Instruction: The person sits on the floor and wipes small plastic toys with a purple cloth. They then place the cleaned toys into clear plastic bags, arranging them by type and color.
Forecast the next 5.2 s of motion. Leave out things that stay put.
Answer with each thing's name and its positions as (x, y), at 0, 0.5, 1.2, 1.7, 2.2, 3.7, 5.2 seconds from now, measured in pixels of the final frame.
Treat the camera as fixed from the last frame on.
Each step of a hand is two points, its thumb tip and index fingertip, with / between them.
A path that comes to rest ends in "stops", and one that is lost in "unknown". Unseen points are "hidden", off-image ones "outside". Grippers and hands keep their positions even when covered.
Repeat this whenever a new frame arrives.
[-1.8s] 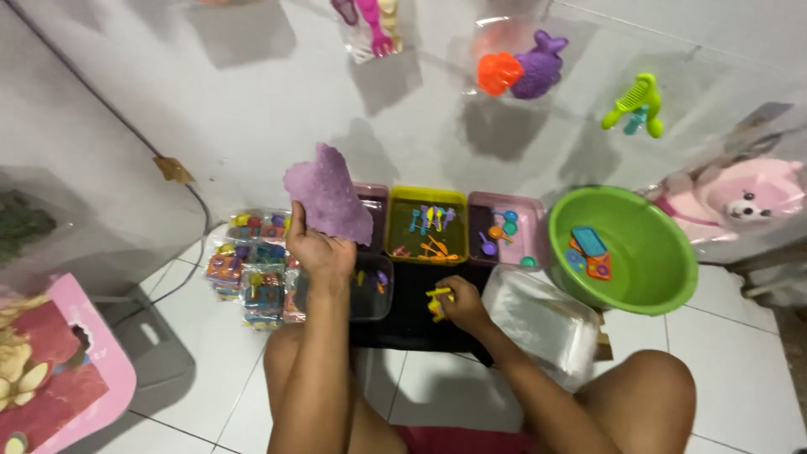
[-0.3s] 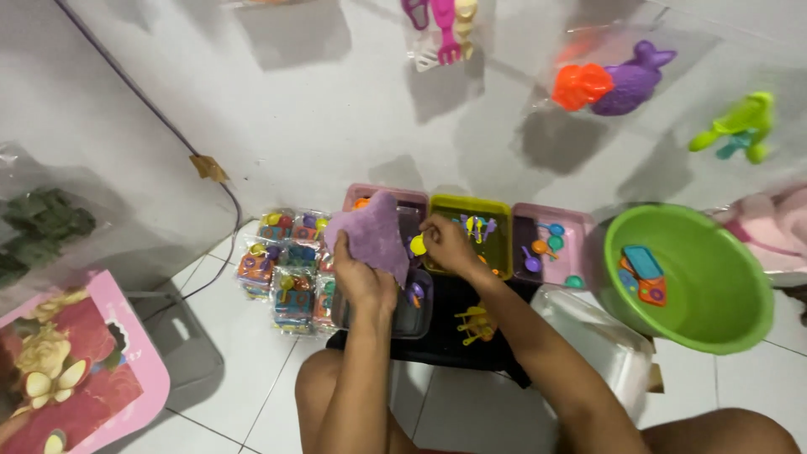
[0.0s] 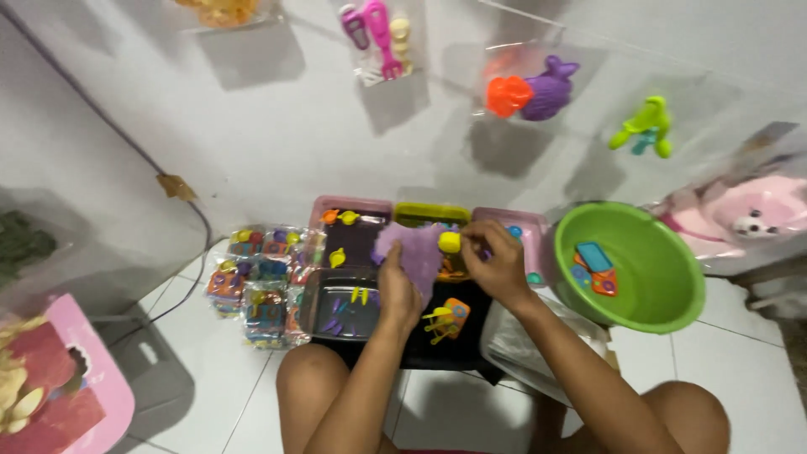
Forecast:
purple cloth: (414, 252) (486, 260) (483, 266) (486, 271) (500, 271) (511, 278) (508, 292)
yellow toy pot: (449, 241) (494, 265) (497, 275) (497, 277) (504, 275) hidden hidden
left hand: (394, 238)/(410, 238) (488, 263)/(482, 259) (501, 283)/(492, 282) (500, 277)/(492, 285) (469, 263)/(473, 278) (515, 287)/(506, 267) (500, 278)/(492, 268)
right hand: (464, 241)/(462, 234) (516, 287)/(536, 253) (494, 299)/(501, 290) (491, 301)/(507, 282) (499, 291)/(507, 276) (503, 300)/(522, 290) (503, 295)/(511, 279)

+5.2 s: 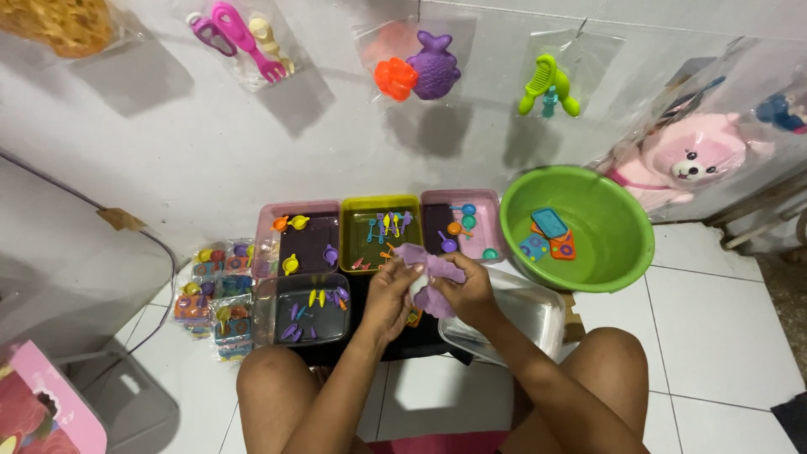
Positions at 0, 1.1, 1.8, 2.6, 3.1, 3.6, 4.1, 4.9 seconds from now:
purple cloth: (431, 277) (426, 265) (423, 260) (424, 266) (422, 262) (418, 262) (422, 256) (410, 254)
yellow toy pot: hidden (396, 259) (407, 266) (419, 275) (417, 274) (418, 279) (420, 281) (414, 264)
left hand: (420, 265)/(414, 256) (383, 254)/(397, 253) (419, 267)/(417, 257) (412, 259)/(415, 259) (411, 262)/(409, 257) (414, 267)/(410, 264) (415, 269)/(415, 270) (400, 259)/(401, 259)
right hand: (427, 281)/(432, 264) (448, 250)/(451, 262) (418, 285)/(419, 270) (446, 255)/(432, 263) (415, 287)/(419, 264) (412, 287)/(437, 295) (416, 285)/(425, 287) (421, 276)/(434, 251)

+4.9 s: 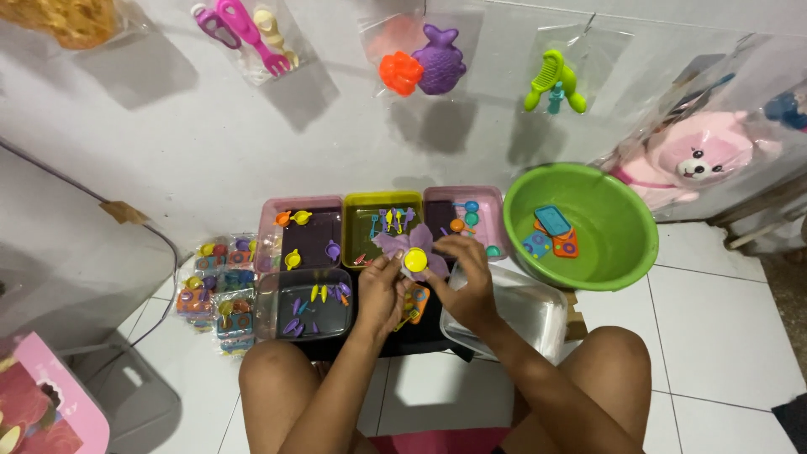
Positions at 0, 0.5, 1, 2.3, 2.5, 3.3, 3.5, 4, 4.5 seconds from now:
purple cloth: (411, 250) (407, 250) (415, 278) (410, 272) (399, 268) (245, 249) (217, 263) (187, 276) (222, 272)
yellow toy pot: (415, 260) (432, 259) (430, 263) (428, 265) (446, 252) (403, 297) (400, 295) (391, 289) (391, 289)
small purple toy utensil: (344, 289) (344, 289) (344, 289) (344, 289) (344, 289) (344, 289) (344, 289) (337, 287) (329, 285)
left hand: (401, 255)/(402, 254) (396, 254)/(399, 253) (412, 266)/(410, 265) (408, 261)/(402, 260) (374, 253)/(380, 247) (212, 251)/(231, 239) (182, 266)/(201, 254) (143, 280)/(166, 268) (191, 269)/(210, 262)
right hand: (422, 272)/(435, 246) (426, 271)/(437, 251) (425, 275)/(432, 251) (424, 274)/(422, 246) (436, 265)/(440, 236) (391, 302)/(388, 294) (336, 298)/(333, 296) (326, 306)/(322, 303) (324, 299)/(326, 285)

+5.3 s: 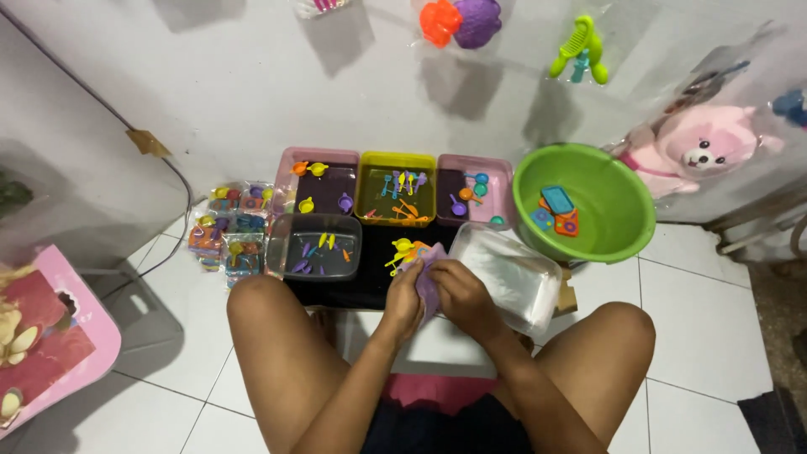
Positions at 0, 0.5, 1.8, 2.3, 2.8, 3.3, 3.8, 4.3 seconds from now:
purple cloth: (429, 277) (419, 289) (421, 286) (425, 286) (426, 283) (427, 295) (432, 296) (426, 288)
left hand: (416, 257)/(419, 262) (410, 272)/(418, 277) (410, 276)/(421, 273) (413, 276)/(429, 273) (413, 275)/(427, 277) (422, 274)/(432, 281) (420, 286)/(432, 293) (415, 285)/(418, 298)
right hand: (440, 275)/(427, 277) (433, 283)/(426, 286) (441, 282)/(433, 284) (430, 298)/(427, 296) (442, 284)/(437, 283) (430, 293)/(428, 297) (444, 302)/(444, 308) (435, 295)/(433, 295)

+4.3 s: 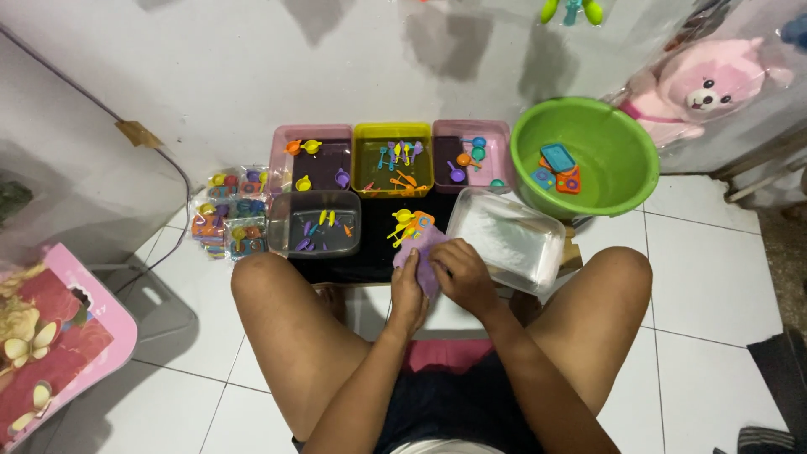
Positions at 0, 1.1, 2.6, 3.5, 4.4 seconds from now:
purple cloth: (422, 256) (427, 267) (427, 253) (283, 162) (199, 172)
small purple toy utensil: hidden hidden hidden (412, 227) (390, 234)
left hand: (411, 254)/(416, 267) (416, 242)/(429, 254) (412, 249)/(424, 248) (233, 159)/(253, 147) (147, 178)/(171, 163)
right hand: (431, 262)/(428, 262) (427, 257)/(427, 258) (435, 260)/(435, 261) (407, 236)/(406, 224) (307, 223)/(309, 226)

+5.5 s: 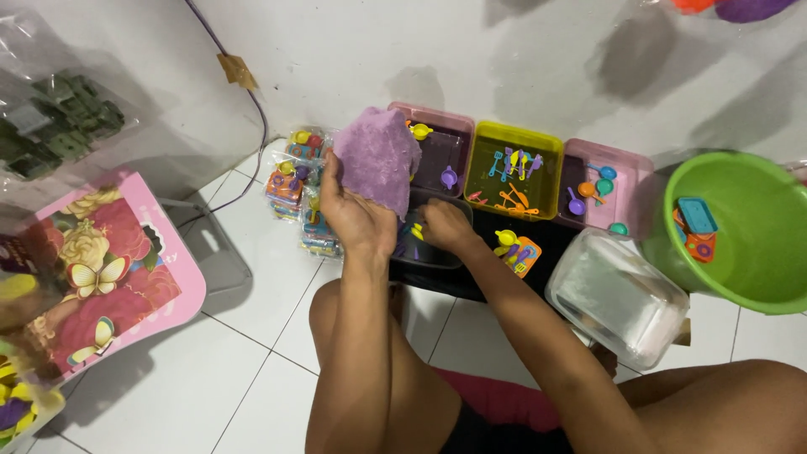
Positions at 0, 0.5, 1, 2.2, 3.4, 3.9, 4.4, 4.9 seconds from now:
purple cloth: (376, 159) (380, 160) (376, 159) (370, 157) (416, 178) (544, 253) (557, 265) (576, 262)
small purple toy knife: hidden hidden hidden hidden (474, 208) (550, 259) (583, 259) hidden
left hand: (325, 149)/(343, 134) (328, 148)/(341, 135) (328, 148)/(341, 135) (319, 147)/(338, 133) (385, 167)/(396, 159) (555, 222)/(551, 234) (554, 234)/(550, 240) (590, 238)/(578, 248)
right hand: (427, 226)/(424, 221) (398, 228)/(396, 221) (413, 244)/(413, 236) (427, 225)/(427, 223) (472, 213)/(471, 205) (558, 265)/(557, 266) (588, 257)/(587, 258) (594, 270)/(586, 268)

